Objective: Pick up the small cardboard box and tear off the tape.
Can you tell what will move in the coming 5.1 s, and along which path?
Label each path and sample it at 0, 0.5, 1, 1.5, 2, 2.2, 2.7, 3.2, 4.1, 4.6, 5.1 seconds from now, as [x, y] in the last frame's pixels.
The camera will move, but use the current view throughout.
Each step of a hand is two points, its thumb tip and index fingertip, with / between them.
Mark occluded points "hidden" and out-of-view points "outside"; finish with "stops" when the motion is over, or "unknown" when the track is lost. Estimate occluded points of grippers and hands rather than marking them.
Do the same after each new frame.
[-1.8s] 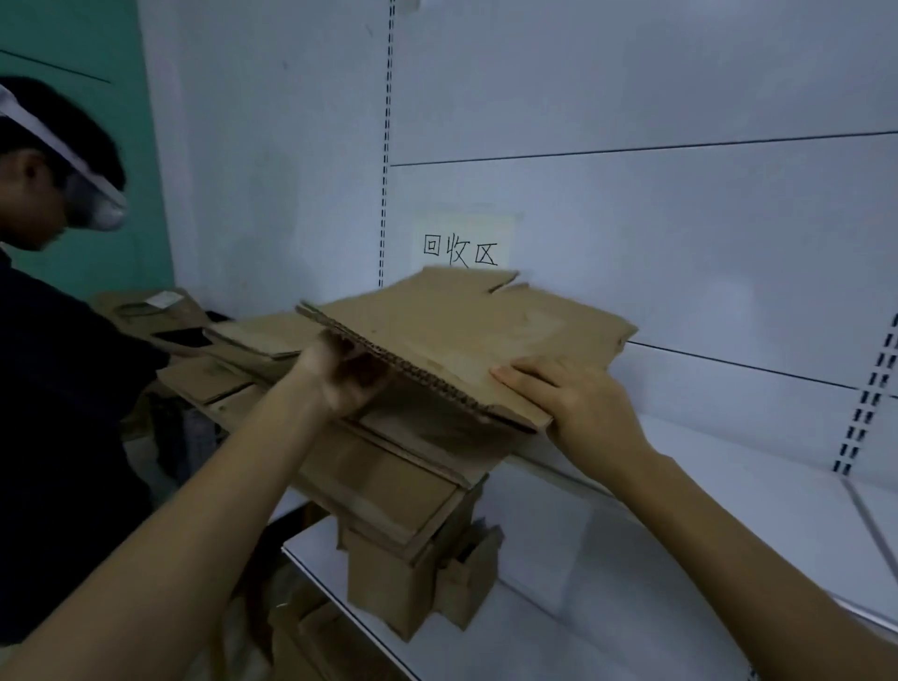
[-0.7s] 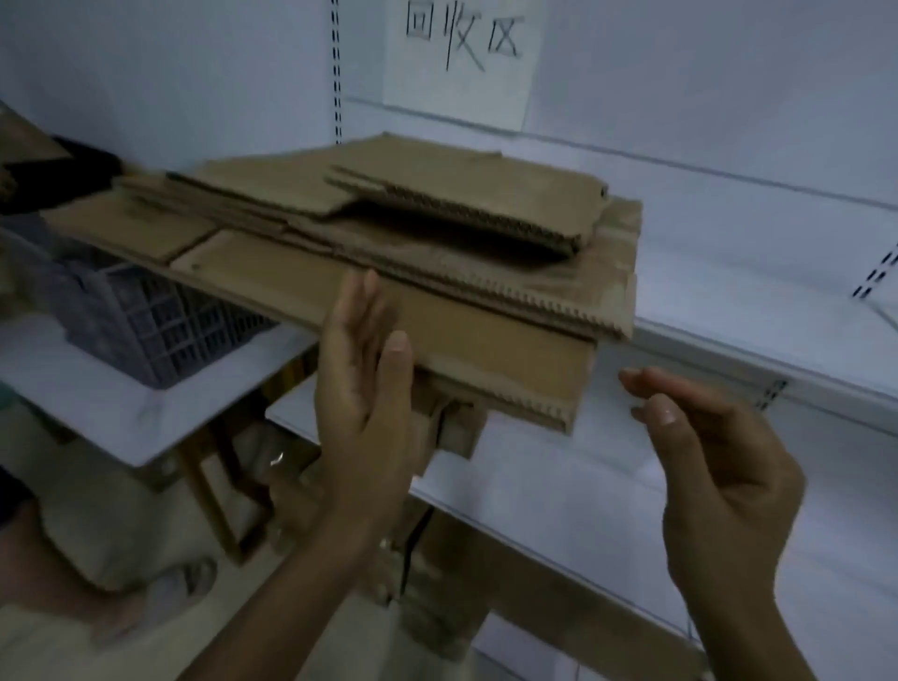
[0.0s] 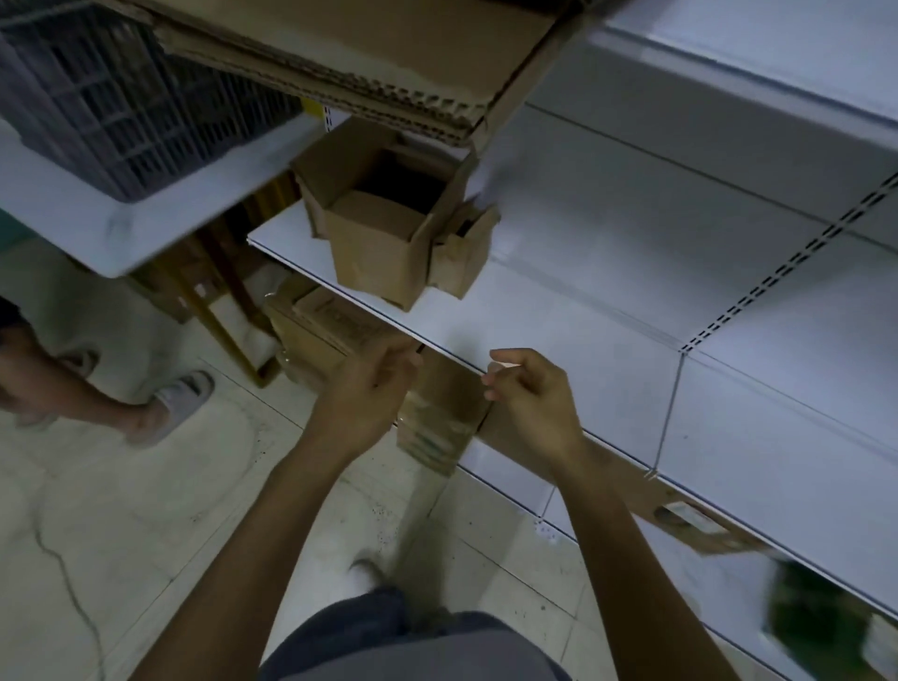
small cardboard box with white and blue label: [463, 250] [463, 250] [484, 239] [592, 376] [667, 603] [682, 665] outside outside outside outside outside
left hand: [414, 352]/[422, 335] [481, 293]/[464, 270] [505, 334]/[482, 314] [610, 440]/[508, 345] [621, 636]/[530, 537] outside/[536, 564] outside/[715, 548] outside/[779, 675] outside unknown
right hand: [493, 371]/[485, 362] [485, 287]/[490, 271] [472, 261]/[470, 256] [631, 328]/[678, 341] [630, 679]/[648, 540] outside/[627, 621] outside outside outside unknown

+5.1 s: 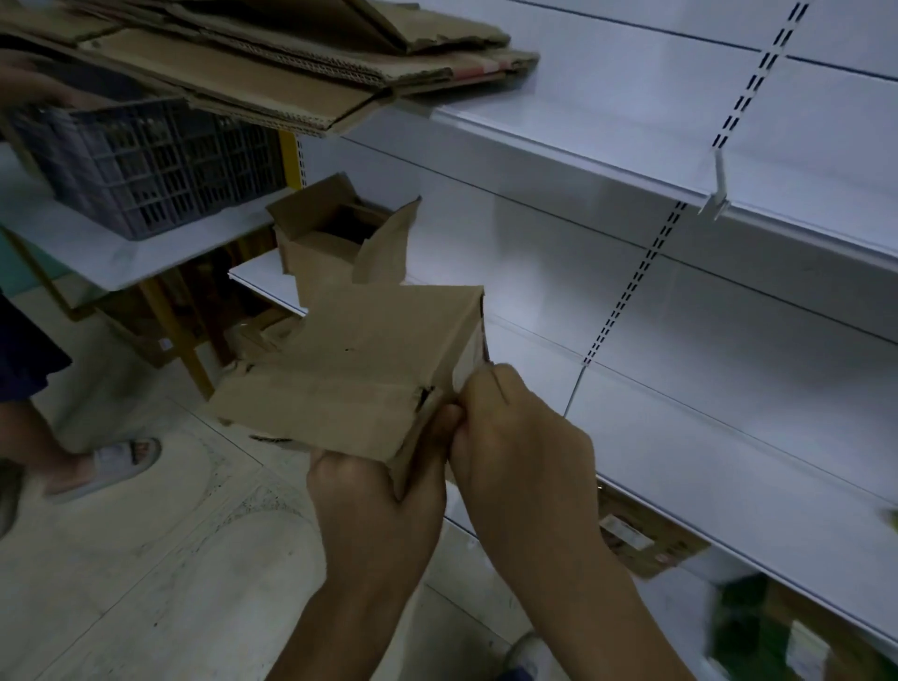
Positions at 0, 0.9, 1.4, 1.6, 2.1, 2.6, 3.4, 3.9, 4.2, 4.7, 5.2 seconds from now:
small cardboard box with white and blue label: [376, 372] [352, 345] [342, 348] [340, 339] [354, 351] [345, 327] [322, 348] [346, 339] [347, 370] [288, 366] [288, 365]
long strip of clear tape: hidden hidden hidden hidden hidden hidden hidden [395, 365] [372, 380] [367, 395] [394, 369]
left hand: [452, 402]/[445, 397] [387, 381]/[354, 361] [404, 383]/[393, 380] [408, 376]/[401, 371] [340, 351]/[325, 332] [380, 389]/[350, 345] [383, 398]/[371, 393] [371, 393]/[345, 359] [337, 372]/[337, 350] [347, 393]/[337, 396] [366, 402]/[328, 377]
right hand: [457, 402]/[468, 426] [407, 389]/[413, 395] [440, 402]/[433, 411] [440, 388]/[445, 399] [388, 393]/[412, 347] [408, 359]/[413, 369] [405, 378]/[411, 394] [419, 357]/[417, 363] [382, 398]/[401, 369] [399, 398]/[404, 427] [395, 394]/[411, 424]

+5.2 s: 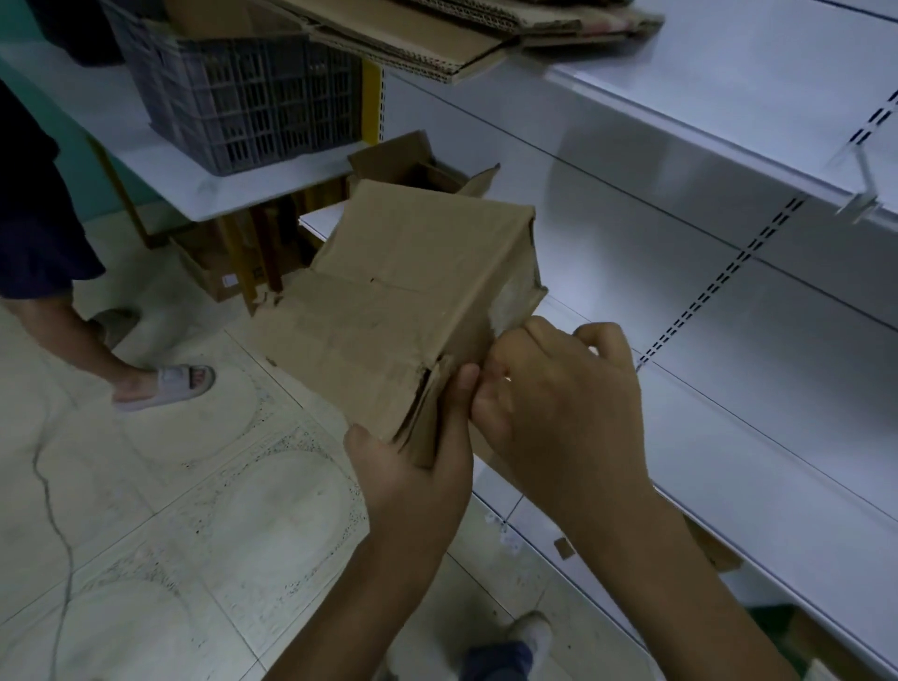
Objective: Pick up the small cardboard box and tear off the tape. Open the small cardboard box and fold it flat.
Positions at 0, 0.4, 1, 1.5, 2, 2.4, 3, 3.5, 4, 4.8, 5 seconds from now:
small cardboard box with white and blue label: [407, 309] [451, 327] [478, 380] [502, 415] [730, 529] outside outside outside outside outside outside
long strip of clear tape: [501, 330] [517, 306] [601, 323] [619, 409] [796, 515] outside outside outside outside outside outside
left hand: [482, 356]/[462, 324] [460, 365]/[434, 338] [440, 379]/[442, 370] [473, 406]/[459, 386] [800, 593]/[789, 437] outside outside outside outside outside outside
right hand: [497, 355]/[510, 388] [494, 354]/[520, 314] [687, 327]/[621, 340] [654, 410]/[631, 403] [838, 475]/[799, 485] outside outside outside outside outside outside

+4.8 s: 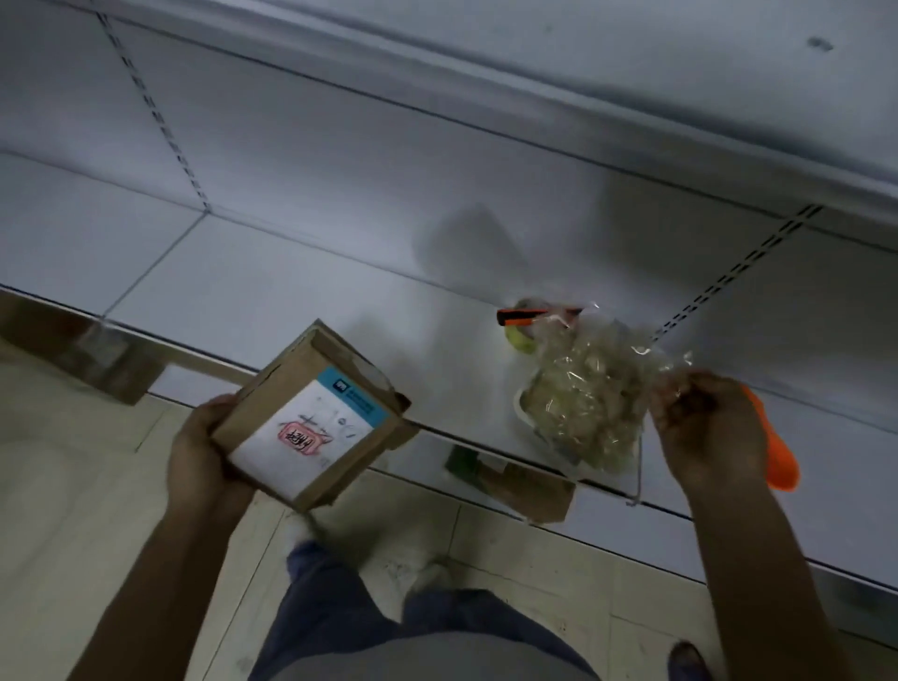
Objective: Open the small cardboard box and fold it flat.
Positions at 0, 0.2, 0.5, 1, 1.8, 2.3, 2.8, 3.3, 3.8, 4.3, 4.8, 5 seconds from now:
small cardboard box with white and blue label: [312, 417] [403, 462] [411, 489] [443, 474] [375, 472] [199, 521] outside outside outside [270, 474] [394, 469] [397, 486]
long strip of clear tape: [659, 368] [595, 354] [599, 372] [601, 388] hidden hidden hidden hidden hidden hidden hidden hidden
short piece of clear tape: hidden hidden hidden hidden hidden hidden hidden outside outside [553, 455] [570, 400] [572, 384]
left hand: [236, 401]/[249, 400] [336, 433]/[347, 435] [349, 445]/[358, 446] [374, 434]/[386, 439] [309, 441]/[317, 392] [36, 511]/[96, 409] outside outside outside [175, 467]/[209, 441] [304, 435]/[339, 435] [314, 442]/[336, 439]
right hand: [687, 374]/[691, 370] [610, 359]/[612, 367] [578, 387]/[614, 363] [611, 392]/[626, 385] [424, 463]/[436, 395] [246, 443]/[270, 416] outside/[30, 393] outside [3, 389]/outside [577, 429]/[562, 423] [544, 410]/[546, 408] [563, 388]/[557, 394]

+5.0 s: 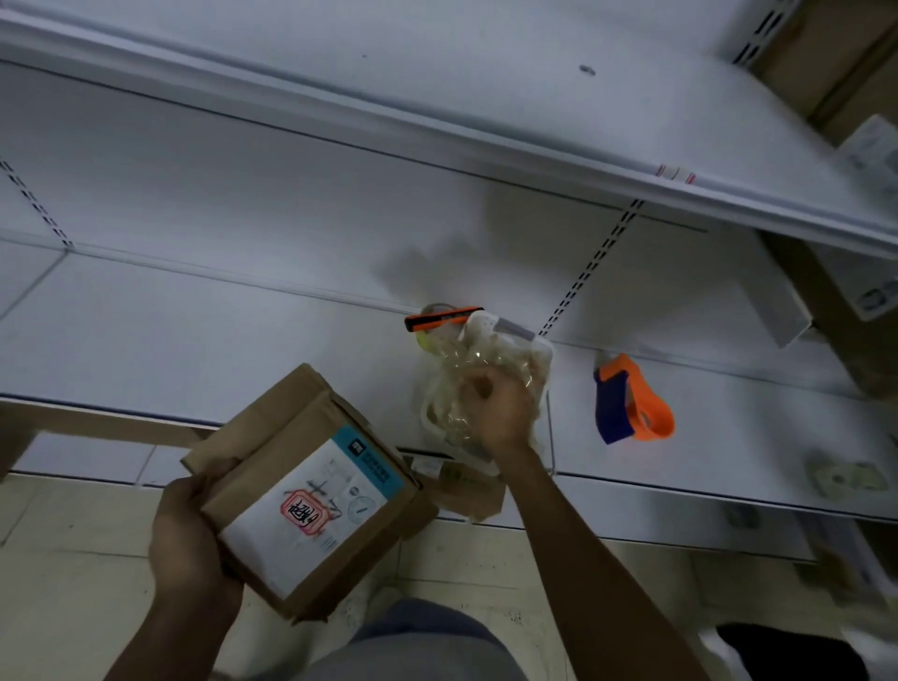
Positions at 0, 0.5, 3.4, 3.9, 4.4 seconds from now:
small cardboard box with white and blue label: [312, 494] [283, 509] hidden hidden [303, 459]
short piece of clear tape: [474, 372] [491, 354] hidden hidden hidden
white plastic basket of tape scraps: [485, 389] [485, 389] hidden [502, 408] [485, 380]
left hand: [215, 466]/[239, 458] [190, 474]/[215, 468] unknown
right hand: [467, 377]/[463, 384] [508, 356]/[507, 342] unknown

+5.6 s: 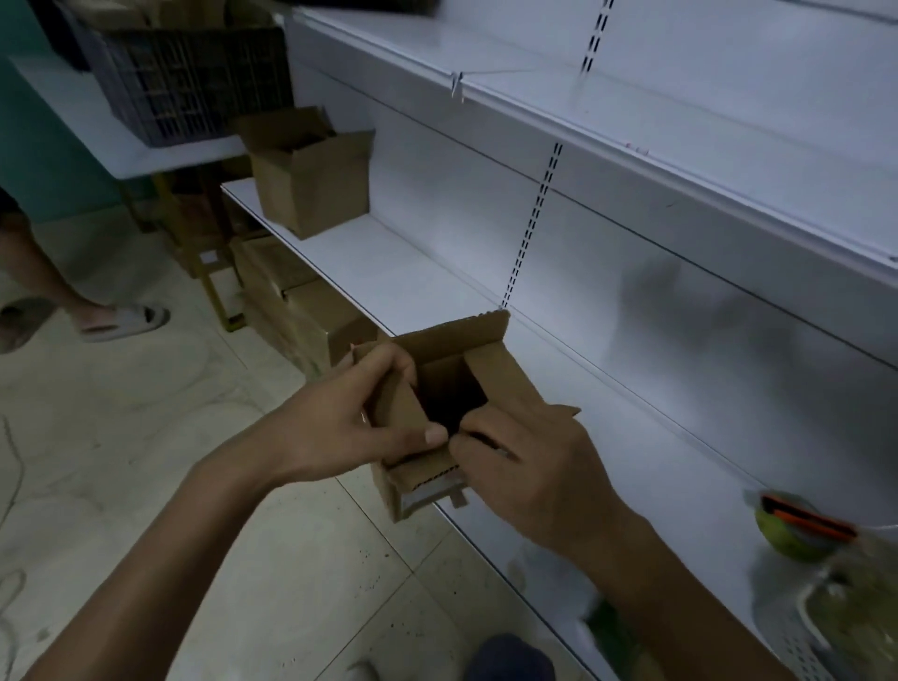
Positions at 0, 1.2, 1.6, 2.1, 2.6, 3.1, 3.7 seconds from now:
small cardboard box with white and blue label: [452, 407] [387, 254] [346, 306] [305, 283] [223, 122] outside outside
left hand: [442, 432]/[420, 389] [353, 369]/[297, 281] [310, 357]/[289, 339] [261, 362]/[284, 343] [148, 143]/[158, 111] outside outside
right hand: [444, 445]/[452, 427] [521, 269]/[495, 239] [461, 346]/[440, 329] [207, 383]/[265, 284] [262, 194]/[245, 152] [257, 15]/[265, 19] outside

